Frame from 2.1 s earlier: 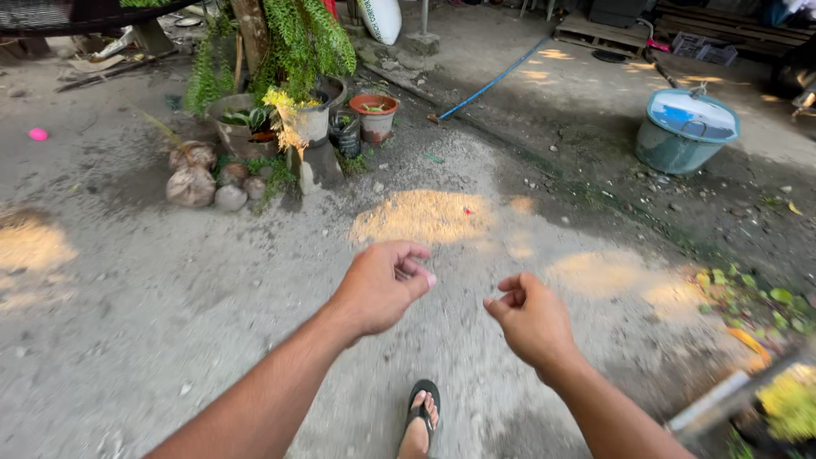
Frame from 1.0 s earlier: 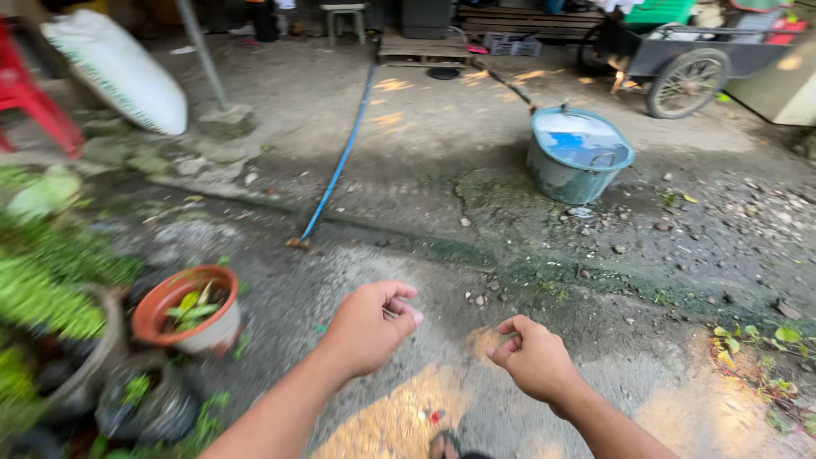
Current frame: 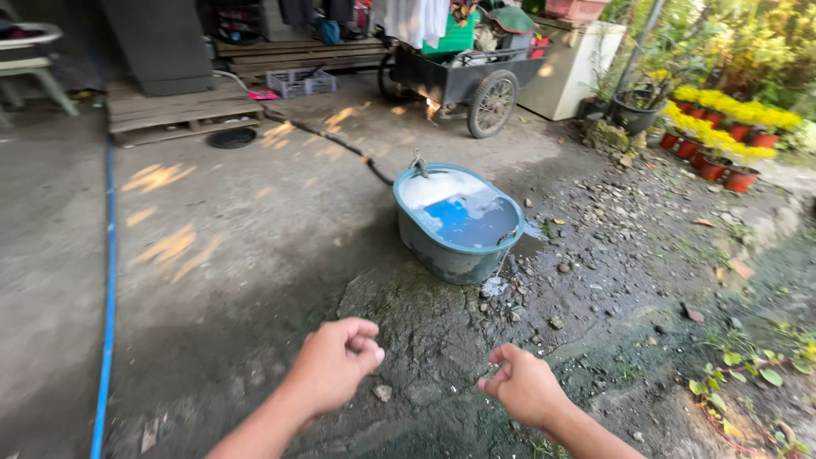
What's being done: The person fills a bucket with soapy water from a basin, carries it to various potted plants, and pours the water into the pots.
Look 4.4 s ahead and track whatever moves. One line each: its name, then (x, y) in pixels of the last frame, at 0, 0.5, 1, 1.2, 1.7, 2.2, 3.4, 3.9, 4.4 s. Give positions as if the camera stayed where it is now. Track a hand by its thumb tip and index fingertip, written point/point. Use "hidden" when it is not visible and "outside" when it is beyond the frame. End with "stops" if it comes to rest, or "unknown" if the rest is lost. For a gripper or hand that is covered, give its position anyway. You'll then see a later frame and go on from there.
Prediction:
left hand: (379, 360)/(373, 336) (367, 225)/(367, 215) (377, 165)/(380, 164) (377, 158)/(380, 159) (390, 131)/(394, 133) (424, 139)/(427, 141) (446, 173)/(448, 175) (445, 183)/(447, 186) (446, 183)/(449, 186)
right hand: (482, 387)/(492, 366) (428, 288)/(441, 277) (411, 208)/(424, 207) (412, 203)/(425, 205) (413, 181)/(426, 189) (452, 198)/(457, 207) (454, 210)/(471, 222) (455, 248)/(455, 265) (452, 252)/(450, 263)

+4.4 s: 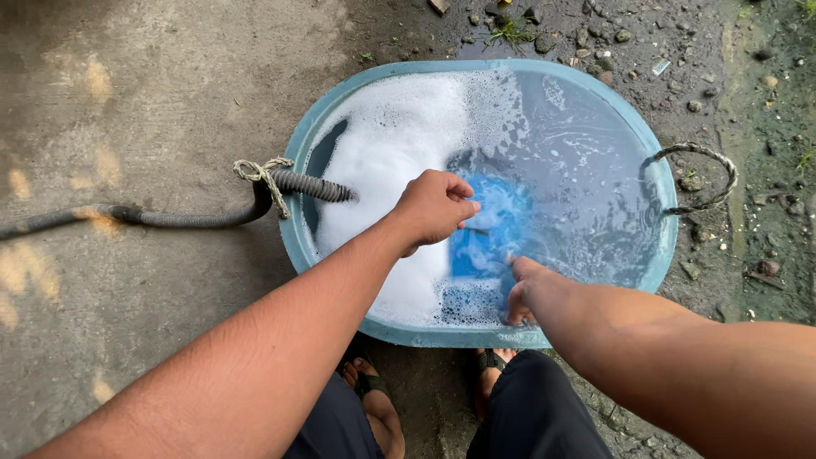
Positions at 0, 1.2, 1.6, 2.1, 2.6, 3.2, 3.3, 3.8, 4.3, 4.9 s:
blue plastic bucket: (490, 229) (467, 194) (453, 171) (431, 160) (436, 160) (557, 180) (610, 182) outside outside hidden
left hand: (475, 209)/(468, 199) (447, 215)/(440, 205) (442, 214)/(422, 189) (401, 183)/(365, 167) (388, 170)/(383, 166) (460, 182)/(448, 164) (487, 174)/(475, 153) (699, 290)/(699, 252) outside outside
right hand: (524, 261)/(530, 274) (455, 219)/(461, 218) (505, 209)/(526, 216) (486, 195)/(493, 199) (482, 203)/(496, 202) (630, 227)/(643, 220) (680, 249)/(694, 241) outside outside unknown

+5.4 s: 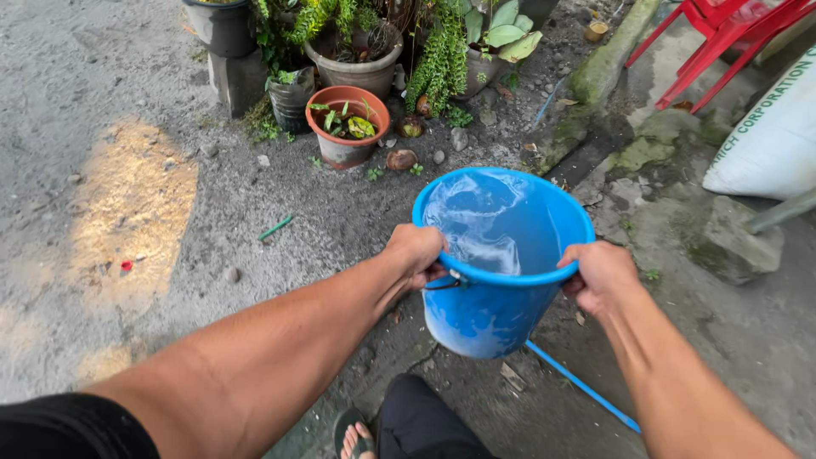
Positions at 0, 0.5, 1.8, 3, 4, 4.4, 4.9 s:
blue plastic bucket: (497, 259) (445, 113) (432, 60) outside outside (349, 13) outside
left hand: (444, 246)/(440, 249) (401, 115)/(401, 115) (396, 65)/(390, 60) outside outside (304, 21)/(296, 17) outside
right hand: (560, 258)/(580, 257) (489, 101)/(497, 94) (464, 24)/(471, 16) outside outside outside outside

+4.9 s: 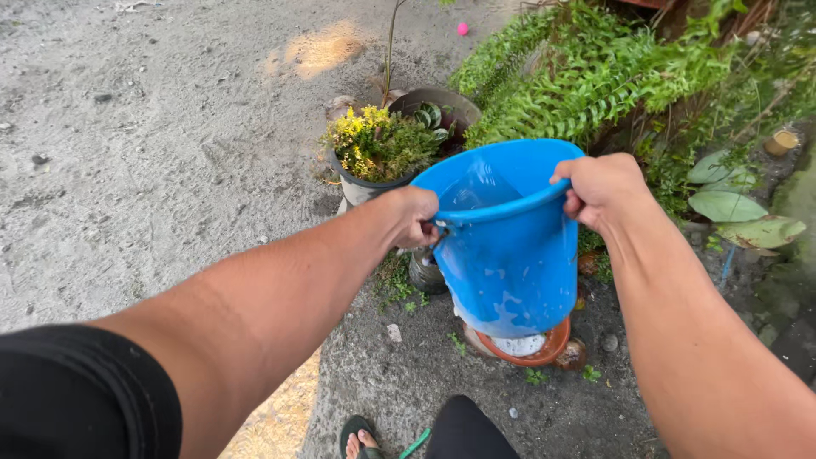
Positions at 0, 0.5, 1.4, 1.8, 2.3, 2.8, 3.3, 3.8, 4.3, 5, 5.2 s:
blue plastic bucket: (502, 237) (481, 167) (437, 131) (364, 142) (373, 114) (411, 71) (427, 45) (420, 24) (392, 46) (267, 104) (230, 113)
left hand: (444, 212)/(441, 211) (410, 174)/(405, 171) (409, 136)/(403, 129) (364, 113)/(360, 108) (381, 108)/(376, 100) (412, 89)/(407, 85) (429, 76)/(426, 71) (428, 64)/(420, 60) (412, 50)/(407, 50) (328, 109)/(327, 102) (297, 128)/(295, 122)
right hand: (556, 173)/(570, 175) (480, 80)/(489, 84) (461, 55)/(462, 60) (409, 108)/(404, 111) (398, 33)/(391, 39) outside outside outside outside (267, 36)/(254, 40) (227, 42)/(212, 49)

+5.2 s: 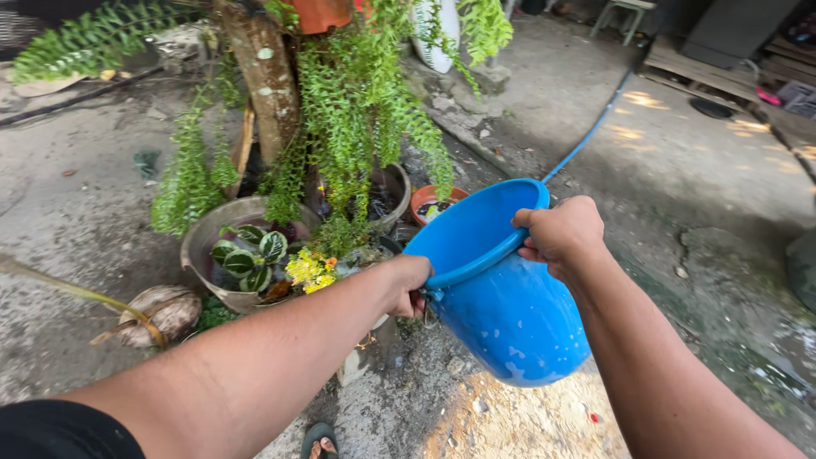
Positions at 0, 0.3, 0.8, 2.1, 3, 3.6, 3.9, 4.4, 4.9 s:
blue plastic bucket: (500, 283) (493, 289) (437, 6) (696, 425) outside outside outside outside outside
left hand: (434, 276)/(429, 276) (430, 268)/(424, 269) (354, 31)/(342, 29) (649, 350)/(642, 342) outside outside outside outside outside
right hand: (514, 218)/(529, 228) (482, 193)/(497, 208) outside outside outside outside outside outside outside

